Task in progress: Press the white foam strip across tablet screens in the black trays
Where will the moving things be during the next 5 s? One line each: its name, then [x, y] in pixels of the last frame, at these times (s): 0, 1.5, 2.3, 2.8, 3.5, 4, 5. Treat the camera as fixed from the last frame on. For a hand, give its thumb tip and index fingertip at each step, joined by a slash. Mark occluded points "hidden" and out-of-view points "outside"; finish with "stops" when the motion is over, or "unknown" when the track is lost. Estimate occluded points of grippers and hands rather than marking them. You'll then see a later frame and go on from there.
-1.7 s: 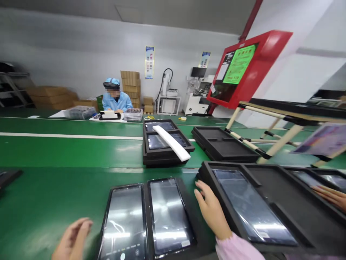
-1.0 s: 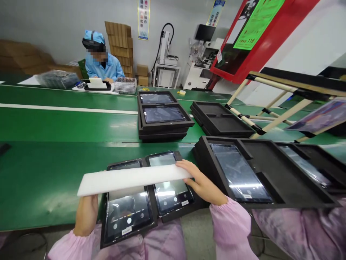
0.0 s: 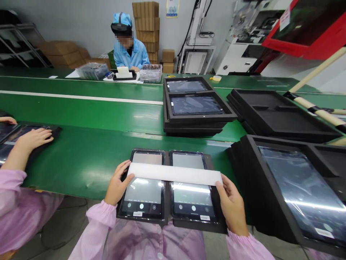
white foam strip: [175, 174] [177, 176] [176, 174] [176, 174] [176, 174] [168, 172] [239, 163]
flat black tray with two tablets: [168, 189] [169, 191] [169, 189] [170, 188] [168, 185] [165, 185] [176, 164]
left hand: [132, 173]/[131, 163] [130, 175]/[127, 164] [141, 203]/[127, 176] [136, 204]/[132, 186] [139, 202]/[139, 184] [132, 183]/[131, 167] unknown
right hand: [216, 180]/[218, 174] [226, 184]/[227, 180] [203, 207]/[221, 192] [215, 207]/[224, 196] [215, 203]/[223, 192] [232, 211]/[228, 207] [294, 243]/[262, 211]

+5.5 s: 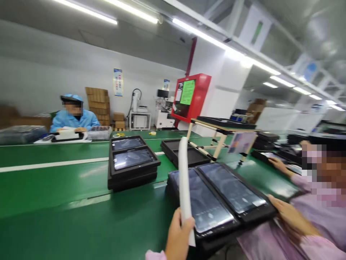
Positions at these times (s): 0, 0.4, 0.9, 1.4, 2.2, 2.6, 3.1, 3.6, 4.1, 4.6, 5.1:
white foam strip: [184, 189] [160, 184] [57, 193] outside [125, 182] [136, 195] [71, 222] [97, 223] [124, 215] [119, 235] [114, 231]
flat black tray with two tablets: [219, 199] [203, 190] [203, 190] [203, 190] hidden hidden hidden hidden hidden hidden hidden
deep black tray with two tablets: [130, 152] [130, 152] [130, 157] [129, 191] outside outside outside outside outside stops
left hand: [193, 214]/[190, 212] [150, 239]/[150, 226] [84, 214]/[82, 216] [40, 245]/[42, 245] [101, 232]/[98, 225] [103, 233]/[105, 222] outside outside [79, 259]/[74, 235] outside/[76, 239] outside/[64, 241]

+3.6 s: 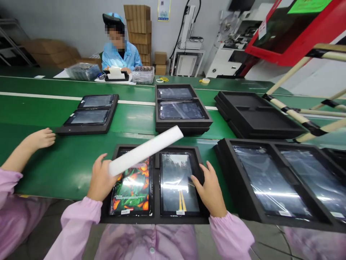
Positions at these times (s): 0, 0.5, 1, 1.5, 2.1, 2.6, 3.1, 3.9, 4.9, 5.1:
white foam strip: [146, 150] [170, 152] [167, 166] [164, 162] [155, 176] [161, 174] stops
deep black tray with two tablets: [156, 184] [158, 184] [158, 184] [158, 184] [158, 184] [158, 184] [158, 189] [159, 191] [160, 181] [159, 181]
left hand: [122, 173]/[113, 167] [136, 168]/[130, 152] [129, 174]/[131, 155] [126, 169]/[124, 154] [124, 182]/[126, 170] [130, 180]/[132, 169] [119, 202]/[110, 180] [116, 199]/[111, 183] [125, 188]/[115, 174] [125, 188]/[115, 174]
right hand: [194, 178]/[199, 167] [206, 167]/[214, 153] [200, 178]/[206, 158] [209, 171]/[212, 158] [208, 176]/[208, 167] [199, 182]/[198, 173] [198, 200]/[205, 188] [195, 203]/[201, 190] [196, 196]/[205, 181] [201, 199]/[203, 183]

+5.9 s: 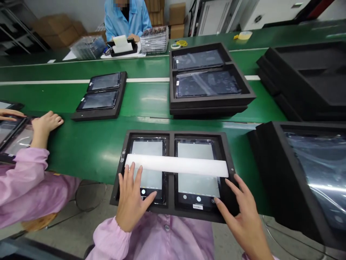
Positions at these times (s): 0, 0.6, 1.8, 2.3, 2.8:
white foam strip: [176, 165] [173, 153] [302, 139] outside [114, 113]
deep black tray with two tablets: [171, 175] [170, 176] hidden outside outside
left hand: [153, 190]/[142, 167] [127, 173]/[123, 155] [298, 189]/[259, 165] outside/[328, 197] [136, 137]/[133, 136]
right hand: [219, 198]/[225, 180] [243, 203]/[246, 190] unknown

